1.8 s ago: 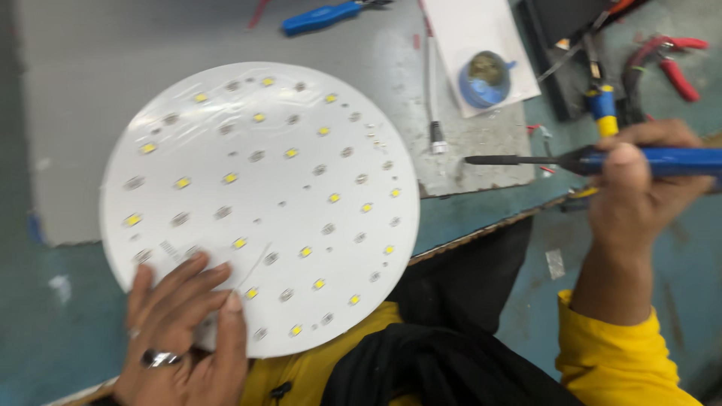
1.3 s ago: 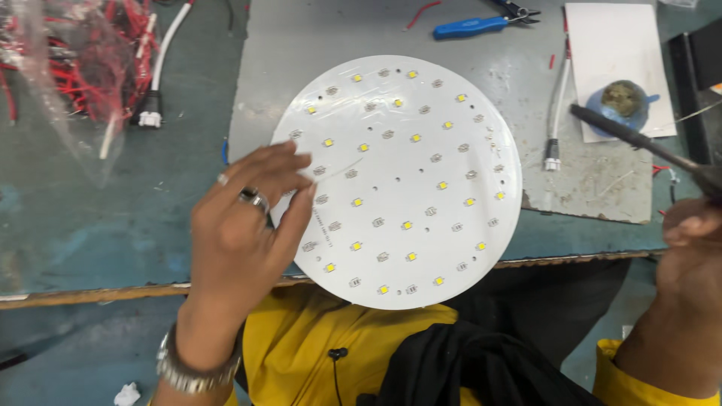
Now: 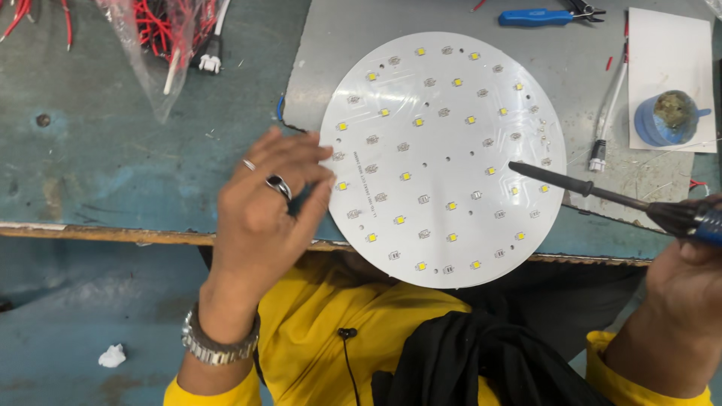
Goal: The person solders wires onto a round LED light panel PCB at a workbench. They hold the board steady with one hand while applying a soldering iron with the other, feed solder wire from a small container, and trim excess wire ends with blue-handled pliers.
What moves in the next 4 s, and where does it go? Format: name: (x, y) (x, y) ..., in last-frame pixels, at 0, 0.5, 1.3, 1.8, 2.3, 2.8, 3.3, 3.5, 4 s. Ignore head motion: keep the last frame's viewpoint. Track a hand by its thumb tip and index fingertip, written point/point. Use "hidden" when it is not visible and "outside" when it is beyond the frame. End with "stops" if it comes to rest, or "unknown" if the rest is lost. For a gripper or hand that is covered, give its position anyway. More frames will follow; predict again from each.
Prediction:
blue-handled soldering iron: (671, 217) (632, 233) (604, 213) (595, 211) (588, 215) (576, 224) (584, 220) stops
thin piece of solder wire: (392, 186) (400, 203) (405, 205) (408, 204) stops
left hand: (328, 182)/(324, 175) (376, 211)/(369, 209) (382, 209)/(375, 208) (385, 210)/(379, 210) (385, 209)/(379, 208) (387, 213)/(379, 213) stops
right hand: outside/(689, 247) outside/(660, 261) (664, 221)/(645, 213) (635, 214)/(638, 209) (606, 220)/(631, 213) (580, 225)/(614, 217) (597, 224)/(629, 222) (588, 230)/(623, 229) (586, 229)/(617, 228)

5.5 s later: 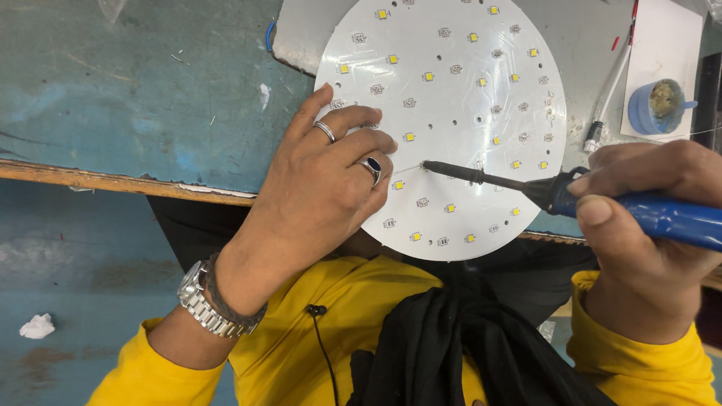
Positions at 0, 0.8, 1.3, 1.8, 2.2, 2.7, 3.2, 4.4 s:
blue-handled soldering iron: (573, 194) (585, 194) (577, 193) (595, 171) (577, 182) (570, 192) (573, 189) (579, 191)
right hand: (579, 195)/(609, 199) (597, 197)/(619, 203) (589, 191)/(614, 195) (645, 158)/(640, 163) (603, 176)/(621, 187) (588, 188)/(615, 194) (594, 187)/(618, 190) (594, 200)/(617, 195)

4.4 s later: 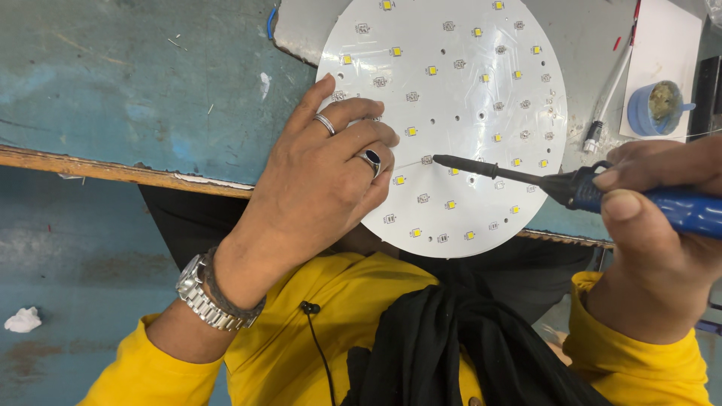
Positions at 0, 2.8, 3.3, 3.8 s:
blue-handled soldering iron: (587, 189) outside hidden hidden
thin piece of solder wire: (408, 165) (339, 185) (388, 172) (379, 152)
left hand: (385, 170)/(374, 171) (299, 193)/(298, 192) (352, 181)/(347, 180) (610, 151)/(593, 95)
right hand: (594, 201)/(617, 197) (616, 68)/(639, 27) unknown

